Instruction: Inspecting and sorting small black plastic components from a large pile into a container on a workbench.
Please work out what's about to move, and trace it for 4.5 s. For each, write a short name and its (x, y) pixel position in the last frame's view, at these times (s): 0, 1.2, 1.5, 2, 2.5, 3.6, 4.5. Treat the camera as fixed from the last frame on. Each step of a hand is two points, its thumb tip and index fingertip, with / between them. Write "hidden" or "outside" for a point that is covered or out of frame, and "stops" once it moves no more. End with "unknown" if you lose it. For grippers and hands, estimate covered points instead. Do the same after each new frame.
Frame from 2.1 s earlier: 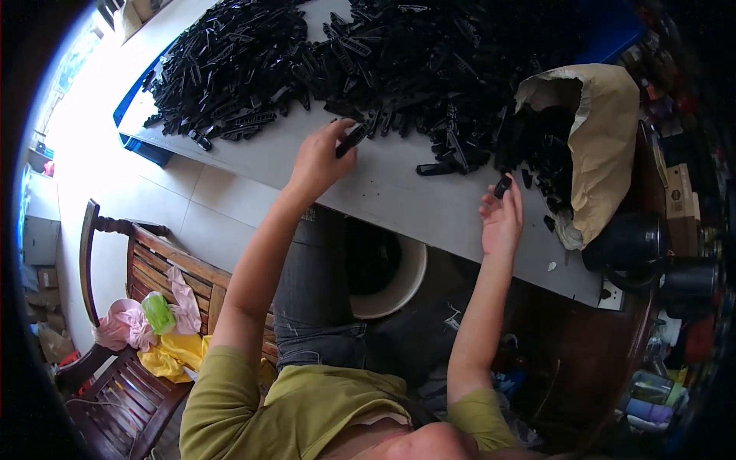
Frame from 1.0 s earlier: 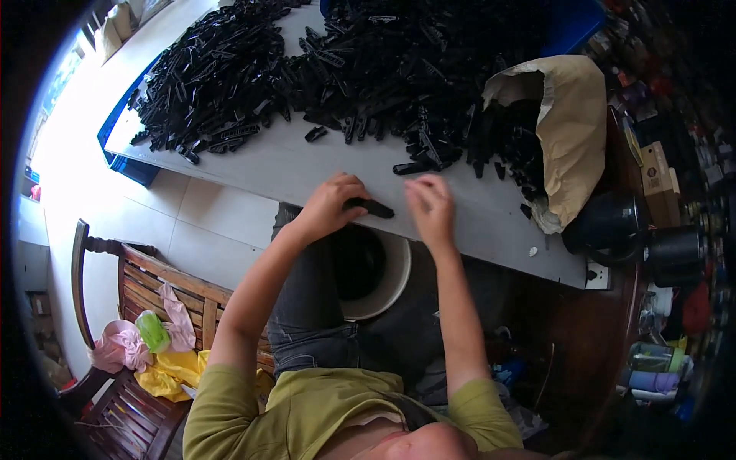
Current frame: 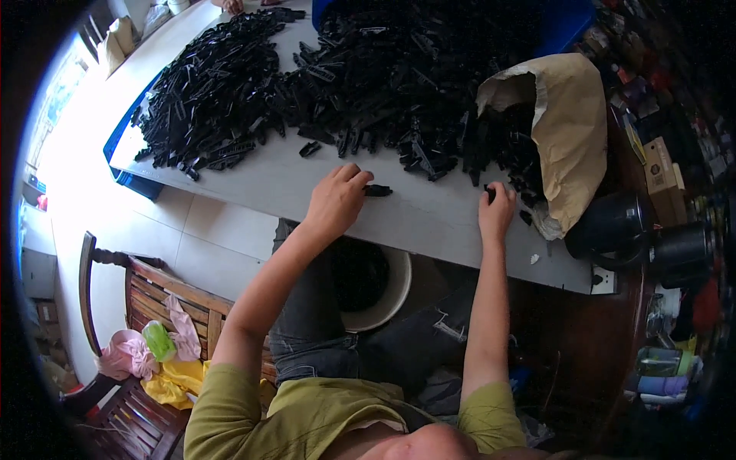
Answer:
long black plastic clip: (373, 190) (376, 212) (379, 210) (378, 234) hidden hidden hidden
small black plastic cap: (490, 193) (407, 212) (401, 213) hidden hidden hidden hidden
small black plastic cap: (309, 148) (309, 148) (309, 148) (310, 149) (369, 200) (413, 197) (419, 207)
long black plastic clip: (316, 135) (316, 135) (316, 135) (316, 135) (358, 198) hidden (372, 208)
left hand: (366, 194)/(369, 180) (369, 216)/(373, 205) (372, 214)/(378, 202) (319, 165)/(319, 151) (361, 206)/(360, 188) (367, 208)/(379, 193) (364, 214)/(366, 201)
right hand: (486, 192)/(492, 187) (402, 220)/(402, 202) (390, 219)/(390, 203) (390, 244)/(387, 227) (370, 214)/(371, 186) (409, 199)/(407, 189) (406, 208)/(413, 197)

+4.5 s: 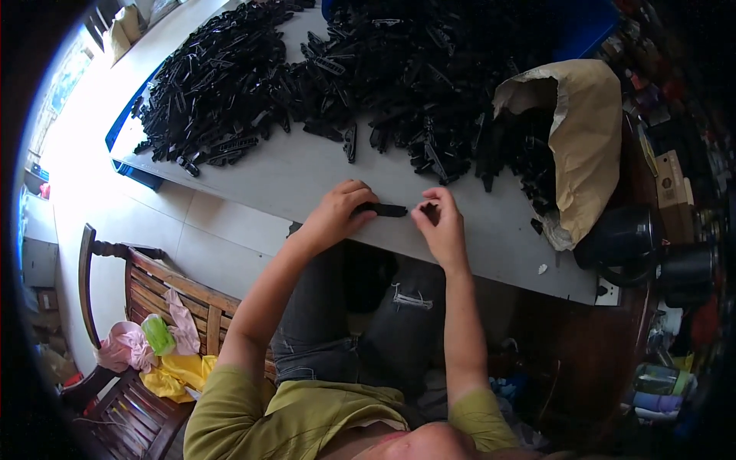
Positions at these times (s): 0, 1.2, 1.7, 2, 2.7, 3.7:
long black plastic clip: (379, 209) (386, 242) (386, 242) hidden hidden hidden
long black plastic clip: (350, 143) (361, 160) (392, 201) (393, 206) (393, 211) (385, 230)
small black plastic cap: hidden hidden (462, 223) (460, 224) (448, 227) (410, 237)
left hand: (371, 215)/(373, 202) (346, 172)/(348, 157) (381, 218)/(387, 205) (383, 217)/(393, 203) (390, 232)/(397, 212) (382, 238)/(388, 225)
right hand: (415, 210)/(423, 198) (528, 201)/(543, 188) (470, 204)/(480, 188) (478, 229)/(476, 215) (444, 237)/(445, 219) (398, 247)/(403, 228)

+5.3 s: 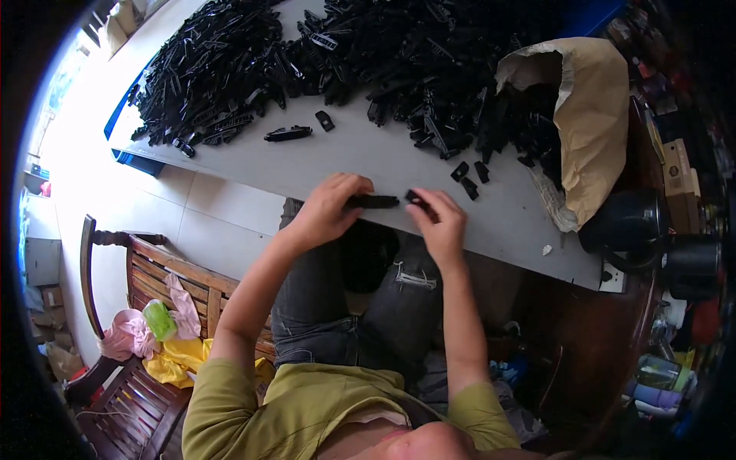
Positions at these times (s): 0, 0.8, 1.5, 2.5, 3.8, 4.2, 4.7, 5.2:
small black plastic cap: (417, 200) (397, 209) hidden hidden hidden hidden hidden hidden
long black plastic clip: (287, 135) (287, 135) (316, 161) (375, 194) (384, 200) stops
small black plastic cap: (324, 121) (324, 121) (330, 123) (403, 203) hidden hidden hidden hidden
small black plastic cap: (469, 187) (469, 187) (469, 187) (469, 187) (471, 190) (452, 192) (419, 176) hidden
long black plastic clip: hidden hidden hidden hidden (370, 115) (379, 150) (385, 170) (390, 188)
left hand: (357, 208)/(366, 190) (360, 206)/(365, 192) (314, 176)/(313, 166) (371, 205)/(375, 189) (362, 136)/(367, 124) (364, 165)/(369, 147) (374, 177)/(382, 161) (378, 187)/(385, 174)
right hand: (407, 208)/(414, 192) (383, 214)/(387, 196) (332, 133)/(334, 123) (395, 209)/(398, 193) (464, 195)/(472, 181) (448, 195)/(458, 186) (415, 180)/(419, 164) (425, 186)/(434, 176)

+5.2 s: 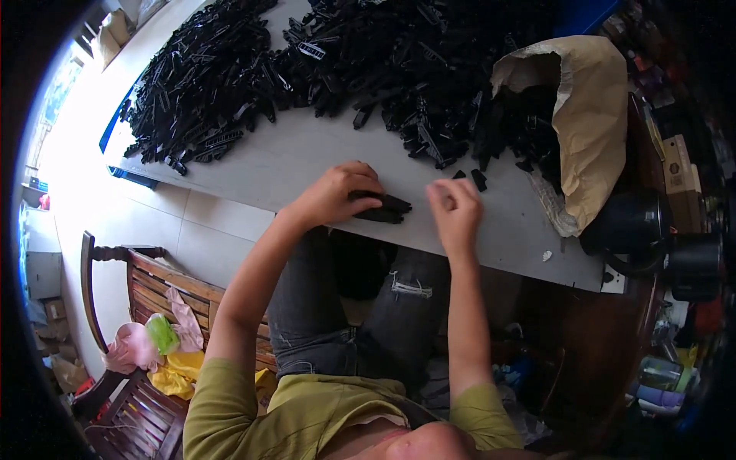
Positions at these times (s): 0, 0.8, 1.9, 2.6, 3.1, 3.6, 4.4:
small black plastic cap: (459, 176) (456, 191) (416, 187) (413, 189) (413, 189) (409, 194) hidden
small black plastic cap: (478, 179) (478, 179) (478, 179) (478, 179) (478, 179) (478, 179) (416, 180)
long black plastic clip: hidden (345, 143) (378, 182) (389, 180) (389, 181) (379, 187) hidden
long black plastic clip: hidden (360, 141) (390, 164) (385, 158) (385, 165) (389, 170) (386, 184)
left hand: (372, 199)/(378, 185) (340, 153)/(335, 135) (373, 188)/(376, 174) (380, 174)/(387, 156) (381, 173)/(385, 146) (371, 192)/(375, 180) (376, 188)/(380, 175)
right hand: (419, 195)/(428, 185) (452, 194)/(457, 181) (409, 196)/(411, 177) (400, 191)/(406, 173) (399, 191)/(407, 176) (396, 200)/(401, 181) (419, 188)/(425, 177)

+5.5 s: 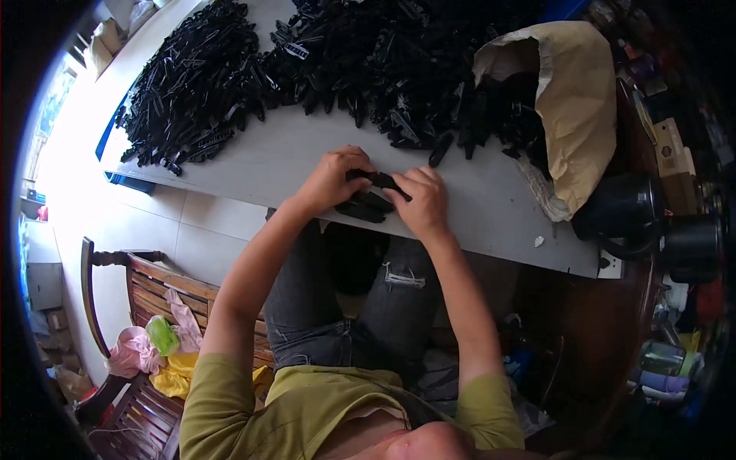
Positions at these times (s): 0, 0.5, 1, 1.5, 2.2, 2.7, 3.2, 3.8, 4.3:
long black plastic clip: (370, 177) (374, 199) hidden hidden hidden hidden hidden hidden hidden
long black plastic clip: hidden hidden hidden hidden (340, 168) (338, 172) (336, 207) (338, 243) hidden
small black plastic cap: hidden hidden hidden hidden hidden hidden (364, 168) (363, 165) (393, 184)
left hand: (365, 184)/(371, 169) (356, 201)/(364, 187) (433, 184)/(447, 152) (379, 171)/(395, 138) (343, 174)/(341, 159) (329, 187)/(327, 166) (330, 216)/(331, 201) (314, 179)/(318, 162) (289, 160)/(288, 146)
right hand: (391, 190)/(396, 174) (410, 186)/(411, 170) (481, 132)/(501, 119) (408, 155)/(423, 136) (411, 196)/(414, 183) (364, 199)/(360, 178) (369, 213)/(367, 193) (362, 182)/(364, 163) (383, 187)/(383, 168)

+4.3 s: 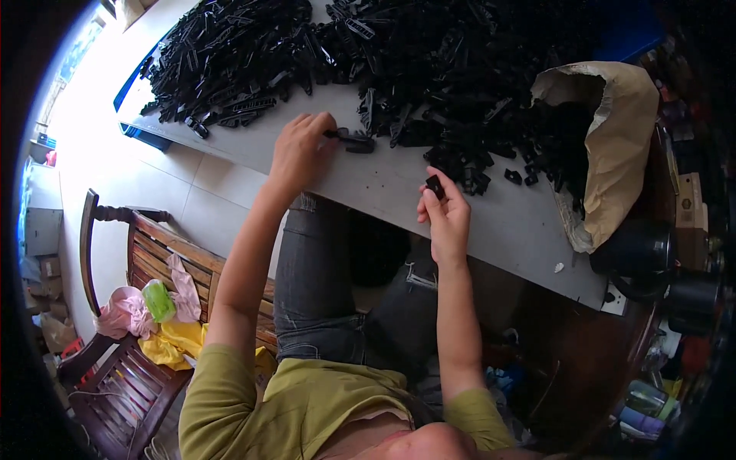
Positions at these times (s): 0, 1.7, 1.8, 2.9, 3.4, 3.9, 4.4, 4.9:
small black plastic cap: (359, 148) (369, 159) (370, 159) (431, 198) (429, 196) (419, 203) hidden hidden
long black plastic clip: hidden hidden hidden (390, 122) (374, 176) (388, 193) (390, 209) hidden
long black plastic clip: hidden hidden hidden hidden (369, 153) (394, 165) (394, 165) (396, 170)
left hand: (329, 142)/(332, 127) (365, 240)/(373, 227) (363, 238)/(371, 224) (392, 141)/(405, 124) (374, 177)/(377, 162) (376, 202)/(385, 184) (373, 213)/(380, 198) (376, 188)/(381, 166)
right hand: (425, 189)/(426, 168) (372, 182)/(360, 159) (373, 180)/(360, 158) (423, 201)/(431, 177) (421, 202)/(430, 188) (410, 210)/(415, 189) (417, 216)/(423, 202) (438, 198)/(446, 187)

